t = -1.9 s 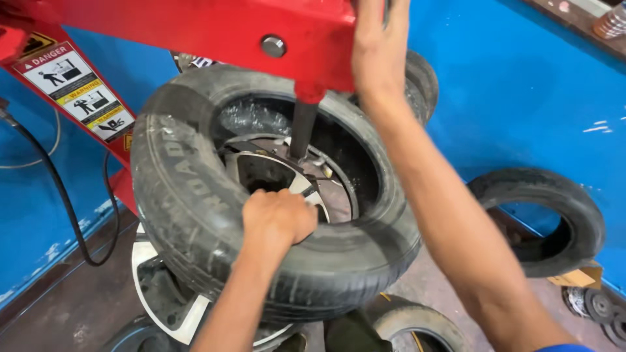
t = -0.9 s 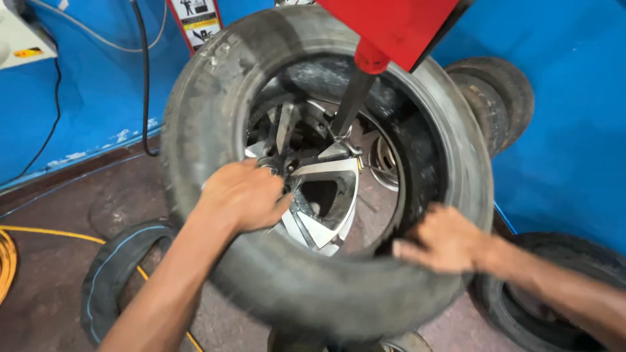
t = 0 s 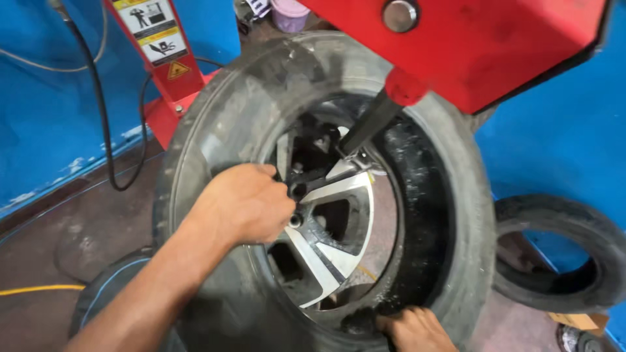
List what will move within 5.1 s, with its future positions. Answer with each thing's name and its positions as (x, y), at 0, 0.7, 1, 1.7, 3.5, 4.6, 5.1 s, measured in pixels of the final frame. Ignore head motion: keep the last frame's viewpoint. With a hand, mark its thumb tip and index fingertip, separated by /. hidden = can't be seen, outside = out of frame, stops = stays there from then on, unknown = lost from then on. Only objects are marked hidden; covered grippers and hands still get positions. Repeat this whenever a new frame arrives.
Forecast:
large black car tire: (328, 205) (328, 230) (268, 223) (265, 185) (256, 158) (275, 158) (285, 174)
silver and black alloy wheel rim: (293, 194) (293, 194) (293, 194) (278, 185) (271, 159) (279, 156) (285, 159)
left hand: (269, 219)/(258, 221) (280, 236)/(257, 234) (238, 249)/(192, 216) (186, 166)/(178, 111) (279, 70)/(230, 22) (409, 125)/(379, 136) (400, 156)/(371, 161)
right hand: (393, 331)/(383, 316) (405, 330)/(419, 309) outside/(318, 341) (170, 289)/(218, 279) (398, 116)/(427, 105) (399, 96)/(408, 111) (398, 133)/(405, 138)

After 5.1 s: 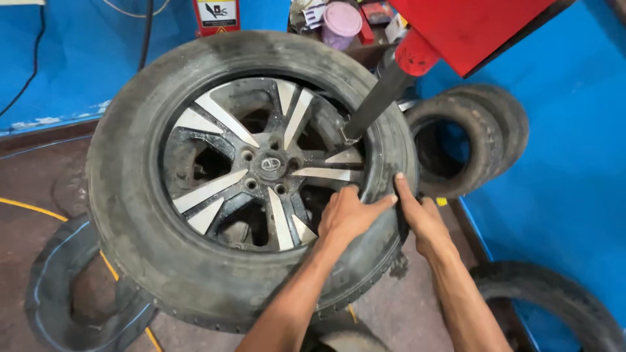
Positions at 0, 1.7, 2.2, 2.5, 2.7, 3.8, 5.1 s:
large black car tire: (254, 176) (273, 181) (273, 181) (273, 181) (273, 181) (256, 176) (218, 156)
silver and black alloy wheel rim: (270, 164) (299, 183) (299, 183) (299, 183) (299, 183) (282, 179) (267, 160)
red tire changer swing arm with mounting head: (465, 29) hidden outside outside outside (445, 32) (445, 32)

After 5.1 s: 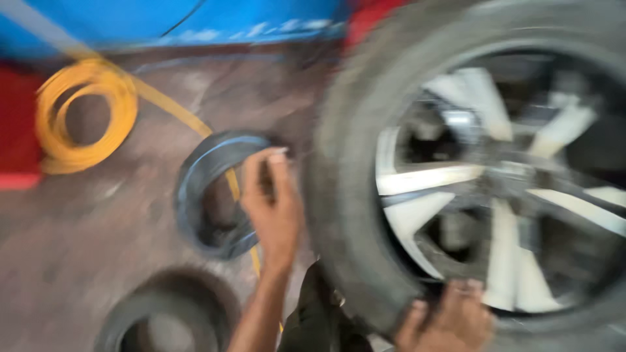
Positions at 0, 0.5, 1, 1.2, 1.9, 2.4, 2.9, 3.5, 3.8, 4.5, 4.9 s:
large black car tire: (489, 171) (547, 182) (621, 197) stops
silver and black alloy wheel rim: (509, 174) (533, 178) (561, 184) (573, 186) stops
black inner tube with blue stripe: (225, 196) (227, 188) (206, 206) (142, 203) (585, 243) (554, 216) (541, 233) (488, 337) (467, 313) (454, 312) (444, 312)
left hand: (283, 171)/(288, 167) (241, 223)/(230, 212) (198, 179)/(193, 188) (108, 187)/(119, 200) (496, 318)/(503, 267) outside (317, 86)/(338, 59) (481, 134)/(458, 45) (440, 149)/(426, 72) (437, 145)/(414, 62) (442, 194)/(411, 107)

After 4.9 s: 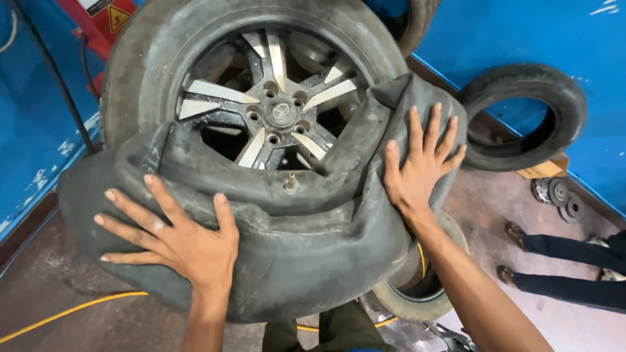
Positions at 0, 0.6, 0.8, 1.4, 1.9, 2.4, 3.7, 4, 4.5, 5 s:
black inner tube with blue stripe: (279, 240) (288, 234) (288, 236) (292, 234) (291, 232) (292, 230) (289, 226) stops
left hand: (219, 191)/(146, 175) (213, 204)/(152, 192) (211, 200)/(153, 188) (208, 199)/(154, 189) (210, 198)/(157, 189) (214, 195)/(160, 185) (219, 188)/(167, 175) (221, 186)/(169, 172) stops
right hand: (388, 146)/(412, 114) (382, 169)/(368, 147) (376, 169)/(359, 155) (373, 185)/(358, 176) (372, 186)/(355, 171) (379, 160)/(364, 140) (365, 155)/(355, 149) (359, 164)/(353, 156) (381, 121)/(376, 129) (434, 196)/(422, 185)

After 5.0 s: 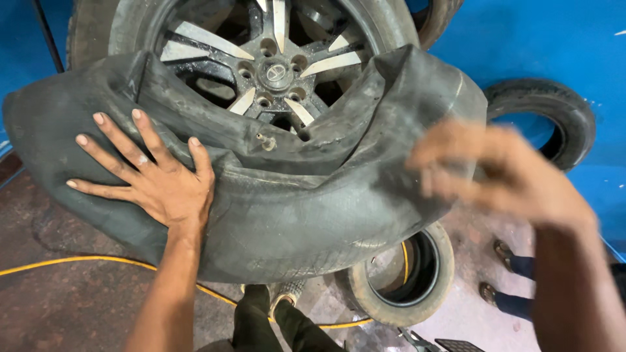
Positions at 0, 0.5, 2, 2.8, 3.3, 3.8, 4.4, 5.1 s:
black inner tube with blue stripe: (264, 196) (264, 197) (263, 193) (263, 191) (262, 187) (265, 187) (258, 187) (258, 177)
left hand: (190, 140)/(135, 112) (193, 141)/(134, 111) (193, 134)/(137, 104) (196, 133)/(141, 102) (195, 130)/(138, 98) (195, 127)/(141, 98) (197, 126)/(138, 94) (184, 128)/(123, 98)
right hand: (419, 176)/(408, 162) (348, 147)/(339, 137) (348, 145)/(340, 136) (418, 108)/(418, 138) (322, 154)/(322, 128) (327, 131)/(325, 130) (354, 189)/(378, 134) (321, 168)/(353, 119)

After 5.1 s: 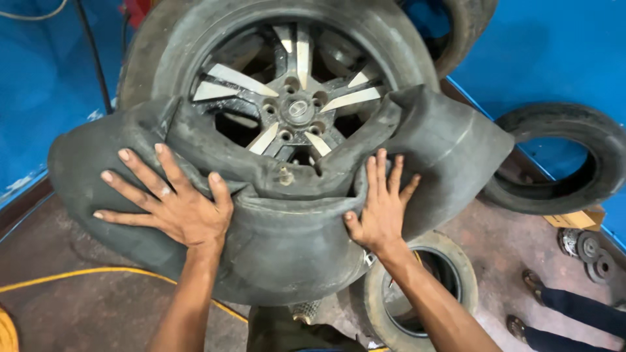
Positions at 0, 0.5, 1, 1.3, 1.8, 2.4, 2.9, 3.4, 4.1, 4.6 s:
black inner tube with blue stripe: (279, 217) (275, 227) (266, 212) (264, 200) (257, 195) (253, 195) (233, 187) (210, 191) (201, 205) (196, 188)
left hand: (210, 169)/(156, 145) (242, 219)/(153, 173) (259, 197)/(186, 160) (264, 180)/(191, 142) (270, 182)/(209, 145) (400, 233)/(393, 173) (336, 200)/(333, 163) (260, 267)/(268, 237) (137, 126)/(73, 113) (334, 221)/(300, 177)
right hand: (341, 207)/(374, 157) (501, 158)/(495, 124) (387, 160)/(429, 120) (385, 144)/(425, 107) (386, 138)/(425, 107) (441, 82)/(453, 83) (387, 194)/(384, 150) (309, 232)/(332, 146) (288, 240)/(305, 210) (291, 213)/(294, 191)

